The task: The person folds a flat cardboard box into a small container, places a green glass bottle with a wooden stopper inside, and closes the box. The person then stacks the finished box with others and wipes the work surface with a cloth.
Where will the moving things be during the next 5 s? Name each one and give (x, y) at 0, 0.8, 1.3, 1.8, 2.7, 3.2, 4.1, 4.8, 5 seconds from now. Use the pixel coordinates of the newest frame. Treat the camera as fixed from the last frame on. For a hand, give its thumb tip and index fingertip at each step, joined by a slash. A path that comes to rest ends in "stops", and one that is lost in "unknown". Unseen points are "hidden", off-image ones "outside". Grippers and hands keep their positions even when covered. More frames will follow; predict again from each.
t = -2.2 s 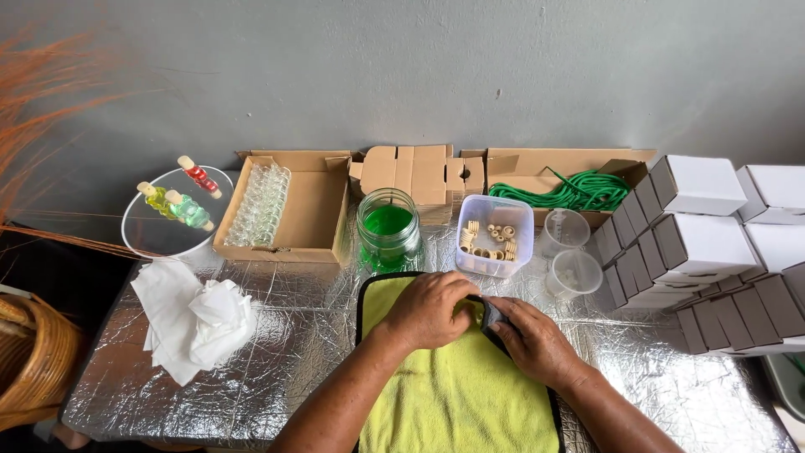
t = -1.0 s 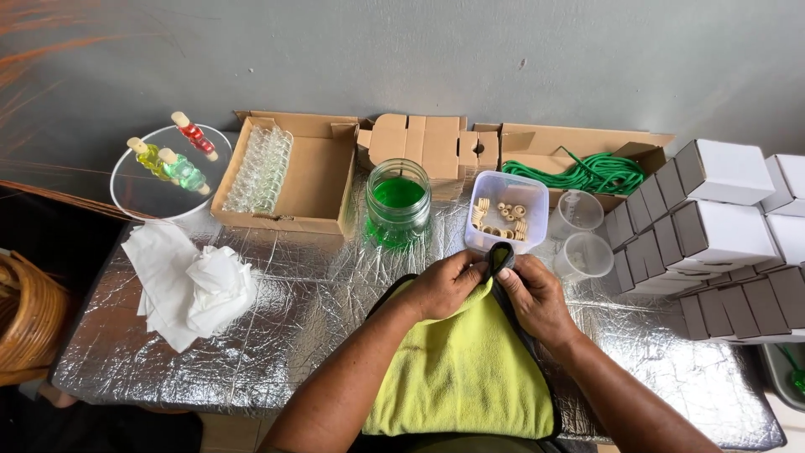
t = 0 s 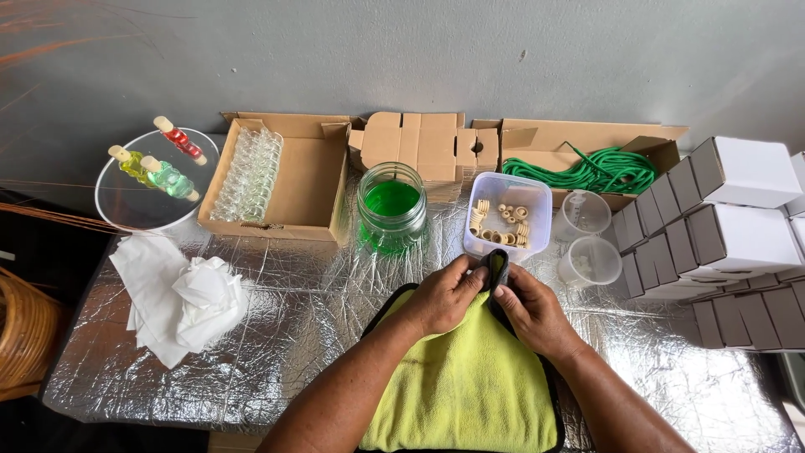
left hand: (483, 270)/(486, 273) (482, 260)/(496, 269) (487, 279)/(499, 280) (486, 278)/(497, 268) (487, 259)/(500, 275) (491, 281)/(501, 285) (485, 268)/(492, 277) (491, 276)/(504, 277) (501, 292)/(507, 278)
right hand: (495, 282)/(483, 264) (493, 291)/(491, 269) (508, 279)/(494, 269) (501, 278)/(489, 271) (501, 281)/(497, 277) (509, 279)/(505, 279) (498, 287)/(498, 285) (507, 278)/(498, 270) (513, 272)/(499, 274)

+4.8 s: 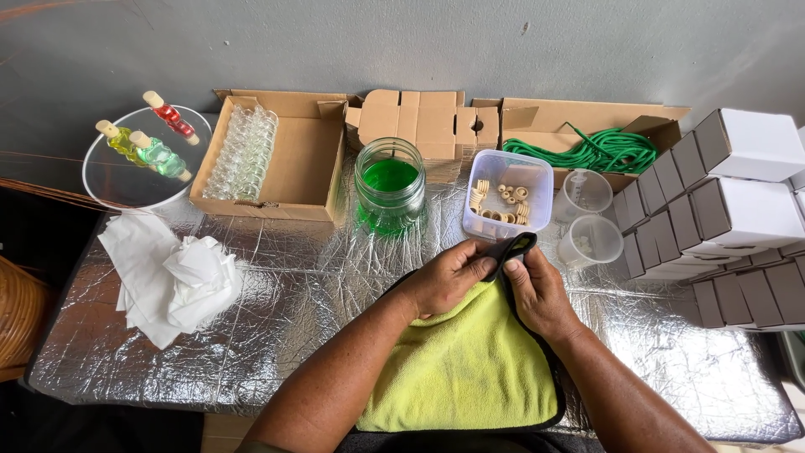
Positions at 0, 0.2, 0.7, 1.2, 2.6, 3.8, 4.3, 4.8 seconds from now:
left hand: (490, 254)/(503, 256) (500, 270)/(507, 257) (488, 253)/(489, 255) (485, 251)/(492, 261) (488, 255)/(501, 238) (489, 249)/(493, 251) (492, 257)/(499, 265) (488, 246)/(505, 252)
right hand: (507, 255)/(498, 248) (513, 249)/(499, 251) (497, 264)/(491, 236) (509, 256)/(499, 257) (495, 264)/(488, 265) (498, 268)/(503, 250) (512, 264)/(504, 256) (508, 265)/(505, 243)

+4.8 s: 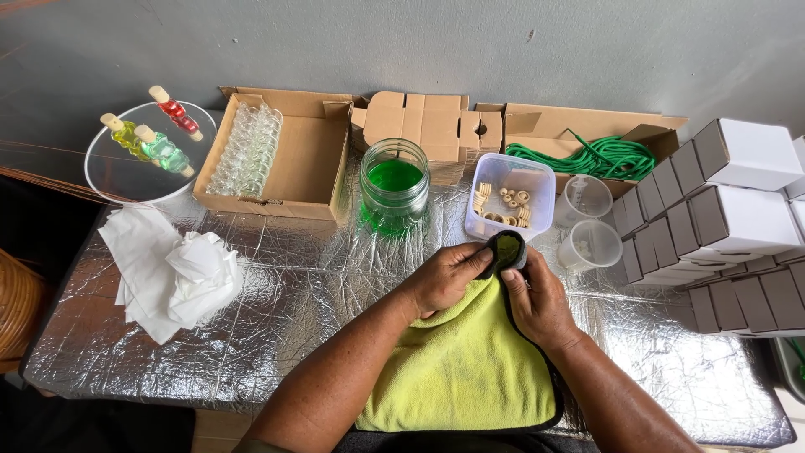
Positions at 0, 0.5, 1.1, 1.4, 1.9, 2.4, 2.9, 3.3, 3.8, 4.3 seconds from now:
left hand: (492, 247)/(508, 254) (493, 253)/(500, 267) (495, 245)/(501, 259) (491, 243)/(506, 259) (492, 250)/(509, 243) (487, 246)/(495, 262) (486, 236)/(488, 264) (496, 252)/(510, 260) (506, 287)/(506, 247) (495, 269)/(506, 244)
right hand: (511, 267)/(509, 245) (504, 278)/(510, 268) (502, 266)/(498, 244) (508, 273)/(508, 268) (513, 263)/(506, 266) (504, 271)/(503, 260) (493, 281)/(498, 266) (522, 258)/(514, 256) (518, 256)/(504, 268) (515, 255)/(494, 252)

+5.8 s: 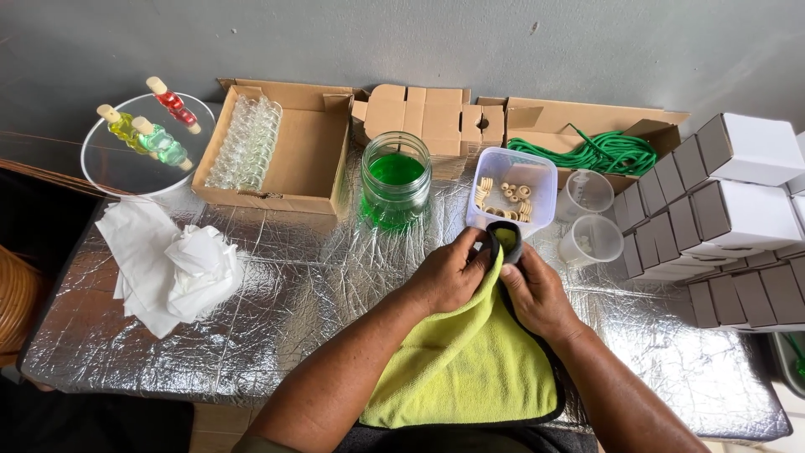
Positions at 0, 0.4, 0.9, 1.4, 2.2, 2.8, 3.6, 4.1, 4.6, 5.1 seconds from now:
left hand: (496, 251)/(494, 241) (484, 250)/(491, 246) (490, 249)/(488, 245) (496, 242)/(497, 252) (501, 246)/(502, 259) (492, 237)/(496, 254) (497, 267)/(486, 274) (503, 259)/(502, 265) (497, 246)/(509, 249) (505, 277)/(503, 243)
right hand: (501, 265)/(492, 241) (502, 268)/(502, 265) (497, 265)/(493, 252) (509, 258)/(505, 261) (514, 255)/(505, 249) (500, 269)/(504, 259) (513, 257)/(499, 249) (514, 259)/(508, 251) (505, 260)/(503, 246) (529, 248)/(514, 251)

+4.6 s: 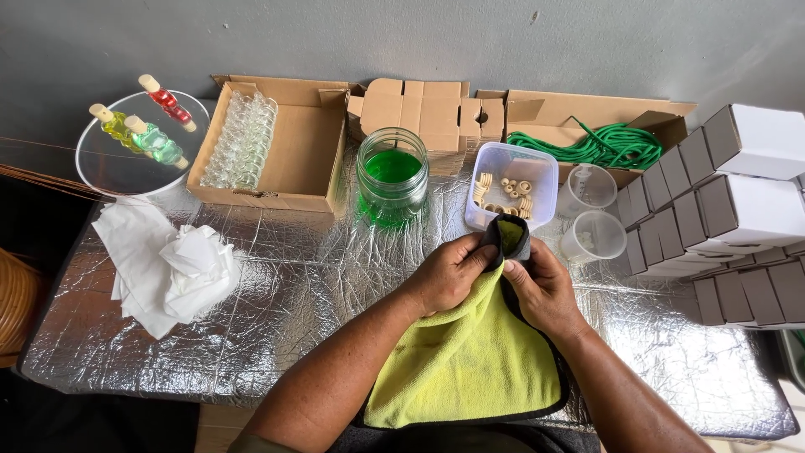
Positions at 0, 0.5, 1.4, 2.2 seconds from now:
yellow-green cloth with black trim: (470, 338) (471, 342) (471, 334) (452, 333)
left hand: (494, 243)/(507, 246) (502, 275)/(501, 240) (489, 237)/(499, 249) (430, 232)/(422, 219)
right hand: (503, 258)/(500, 244) (527, 245)/(512, 249) (515, 248)/(511, 264) (493, 272)/(504, 268)

